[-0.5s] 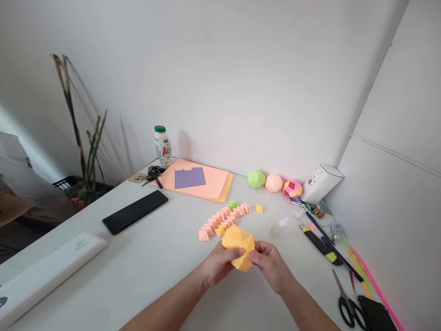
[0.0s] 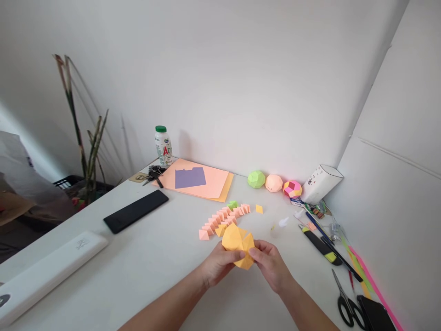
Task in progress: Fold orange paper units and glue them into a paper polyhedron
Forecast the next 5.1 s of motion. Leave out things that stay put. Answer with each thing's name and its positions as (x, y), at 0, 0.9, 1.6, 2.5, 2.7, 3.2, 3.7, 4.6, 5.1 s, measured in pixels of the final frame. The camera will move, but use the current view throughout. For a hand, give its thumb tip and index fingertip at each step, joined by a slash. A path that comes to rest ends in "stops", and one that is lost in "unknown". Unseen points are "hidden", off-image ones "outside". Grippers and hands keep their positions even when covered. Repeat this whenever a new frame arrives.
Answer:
partly assembled orange paper polyhedron: (238, 246) (238, 247) (250, 250) (254, 268) (255, 265) (252, 260) (250, 268) (246, 269) (246, 269)
small translucent glue bottle with white nozzle: (280, 226) (280, 226) (280, 226) (280, 226) (280, 226) (280, 226) (275, 237) (266, 259) (265, 257)
left hand: (246, 253)/(250, 246) (245, 248)/(247, 246) (232, 227)/(250, 241) (249, 252)/(246, 257) (249, 253)/(246, 258) (247, 249)/(245, 256) (249, 252)/(245, 260) (244, 246)/(241, 254) (244, 247)/(242, 255)
right hand: (251, 249)/(249, 256) (249, 250)/(248, 254) (260, 251)/(262, 251) (258, 255)/(254, 246) (258, 253)/(253, 244) (258, 250)/(256, 248) unknown

